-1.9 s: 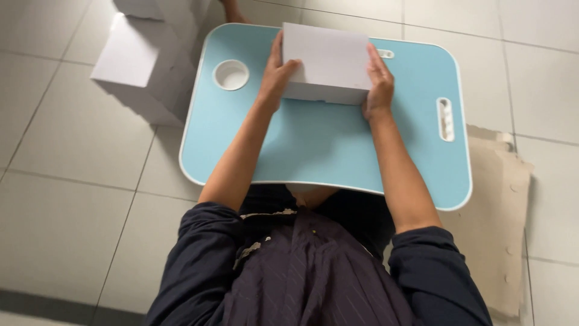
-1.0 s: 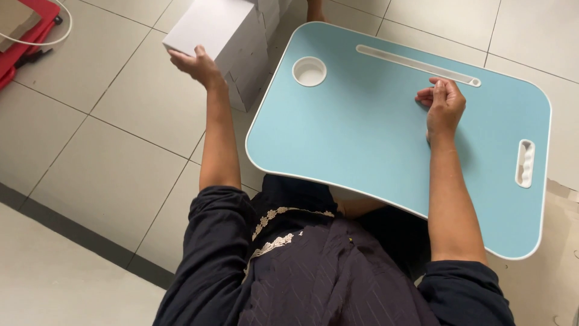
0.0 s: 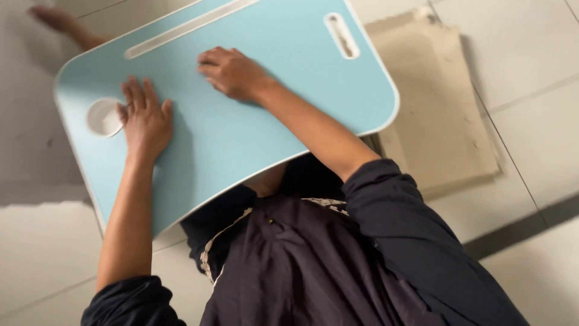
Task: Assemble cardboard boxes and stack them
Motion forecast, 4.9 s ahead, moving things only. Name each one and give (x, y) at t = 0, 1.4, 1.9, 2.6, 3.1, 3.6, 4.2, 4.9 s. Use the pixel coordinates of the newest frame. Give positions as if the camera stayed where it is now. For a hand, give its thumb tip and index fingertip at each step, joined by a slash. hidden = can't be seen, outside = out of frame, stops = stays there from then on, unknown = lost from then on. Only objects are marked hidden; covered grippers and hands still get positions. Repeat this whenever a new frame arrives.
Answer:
brown and white cardboard box blank: (425, 104) (464, 144) (443, 137) (316, 146) (232, 83) (213, 82) (206, 80) (205, 77)
left hand: (168, 103)/(145, 81) (352, 93)/(347, 62) (347, 90)/(343, 58) (255, 27)/(306, 33) (166, 64)/(144, 38) (221, 106)/(195, 78) (242, 192)/(223, 142) (223, 154)/(226, 126)
right hand: (210, 81)/(199, 71) (399, 150)/(402, 139) (466, 111)/(466, 98) (281, 40)/(264, 21) (207, 100)/(202, 73) (248, 91)/(241, 67) (299, 172)/(293, 115) (301, 108)/(300, 95)

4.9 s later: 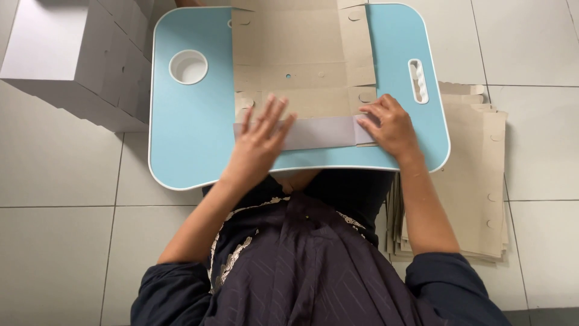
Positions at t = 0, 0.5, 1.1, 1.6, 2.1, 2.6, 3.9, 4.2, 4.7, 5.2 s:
brown and white cardboard box blank: (305, 68) (307, 70) (306, 68) (307, 85) (301, 68) (299, 68) (307, 80) stops
left hand: (279, 141)/(295, 117) (296, 179)/(287, 132) (290, 183)/(285, 128) (252, 148)/(255, 130) (254, 97)/(248, 54) (324, 110)/(328, 81) (303, 77)/(293, 52) (299, 77)/(292, 46) (339, 79)/(339, 54) (271, 63)/(264, 37)
right hand: (359, 120)/(361, 108) (329, 157)/(347, 127) (327, 169)/(348, 124) (377, 138)/(378, 132) (354, 58)/(371, 39) (341, 42)/(338, 25) (322, 55)/(325, 52) (285, 53)/(289, 38) (344, 56)/(351, 36) (336, 55)/(348, 36)

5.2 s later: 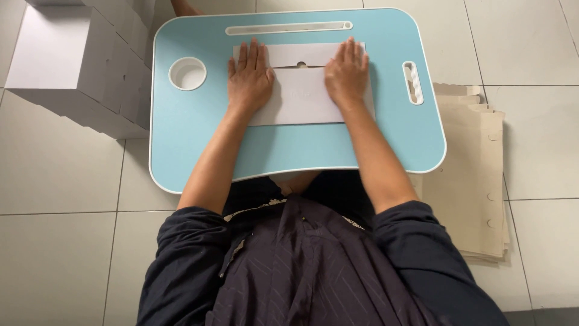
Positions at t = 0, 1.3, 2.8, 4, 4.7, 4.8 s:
left hand: (268, 68)/(261, 44) (278, 72)/(269, 47) (287, 94)/(282, 67) (268, 81)/(262, 48) (290, 161)/(287, 134) (283, 163)/(275, 131)
right hand: (331, 60)/(344, 41) (302, 61)/(315, 39) (329, 70)/(338, 45) (316, 60)/(329, 50) (301, 160)/(301, 143) (314, 157)/(316, 136)

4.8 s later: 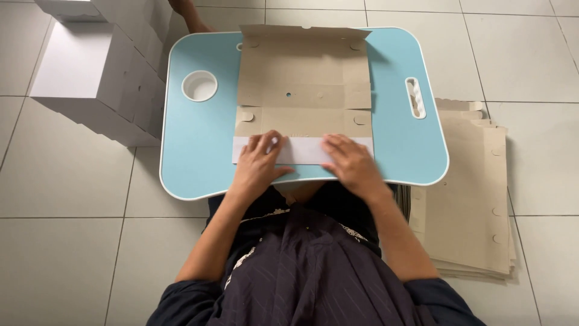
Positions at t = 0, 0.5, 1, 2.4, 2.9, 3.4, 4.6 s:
brown and white cardboard box blank: (304, 97) (303, 97) (305, 102) (300, 97) (301, 96) (300, 97) (303, 119)
left hand: (289, 171)/(283, 140) (243, 164)/(245, 147) (263, 166)/(266, 177) (330, 183)/(343, 161) (229, 132)/(231, 109) (241, 126)/(245, 104) (326, 115)/(329, 93)
right hand: (320, 165)/(323, 145) (371, 153)/(364, 133) (368, 159)/(358, 145) (331, 95)/(332, 80) (317, 109)/(327, 88) (317, 107)/(325, 88) (321, 71)/(321, 54)

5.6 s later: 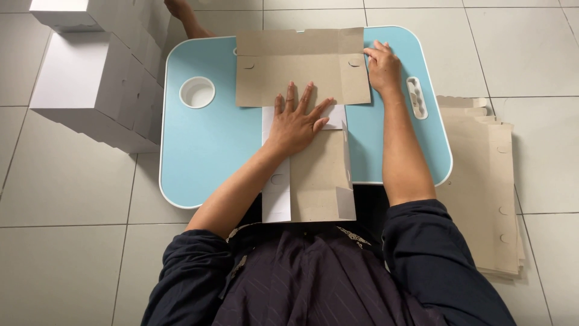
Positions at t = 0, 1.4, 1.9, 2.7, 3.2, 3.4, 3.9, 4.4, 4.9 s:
brown and white cardboard box blank: (306, 122) (304, 121) (309, 119) (311, 117) (309, 118) (307, 108) stops
left hand: (327, 119)/(331, 98) (261, 62)/(271, 55) (235, 38)/(243, 33) (271, 45)/(259, 23) (292, 144)/(282, 117) (289, 133)/(280, 107) (300, 197)/(287, 160) (292, 195)/(287, 176) (277, 184)/(279, 174)
right hand: (374, 58)/(363, 49) (312, 65)/(327, 45) (314, 63)/(327, 42) (350, 41)/(356, 25) (330, 143)/(341, 113) (326, 132)/(338, 104) (334, 200)/(345, 154) (331, 197)/(346, 163) (345, 182)/(344, 179)

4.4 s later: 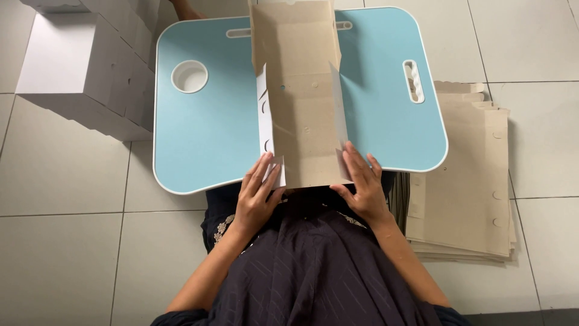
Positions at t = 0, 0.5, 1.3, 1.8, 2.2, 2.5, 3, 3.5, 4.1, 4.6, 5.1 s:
brown and white cardboard box blank: (301, 92) (300, 94) (296, 92) (283, 93) (282, 92) (280, 91) (281, 91) (283, 91) (282, 91) (287, 89) (305, 83)
left hand: (287, 185)/(282, 166) (272, 175)/(274, 164) (302, 162)/(304, 145) (312, 158)/(311, 143) (310, 157)/(310, 143) (307, 156)/(308, 146) (309, 159)/(309, 150) (314, 160)/(316, 150) (315, 157)/(315, 149) (325, 159)/(327, 149) (275, 140)/(277, 123)
right hand: (328, 187)/(343, 152) (341, 172)/(341, 168) (336, 140)/(347, 156) (331, 151)/(325, 142) (331, 150)/(333, 129) (331, 149)/(331, 131) (327, 150)/(329, 131) (329, 143)/(333, 128) (330, 143)/(336, 127) (329, 142)/(323, 134) (353, 133)/(356, 125)

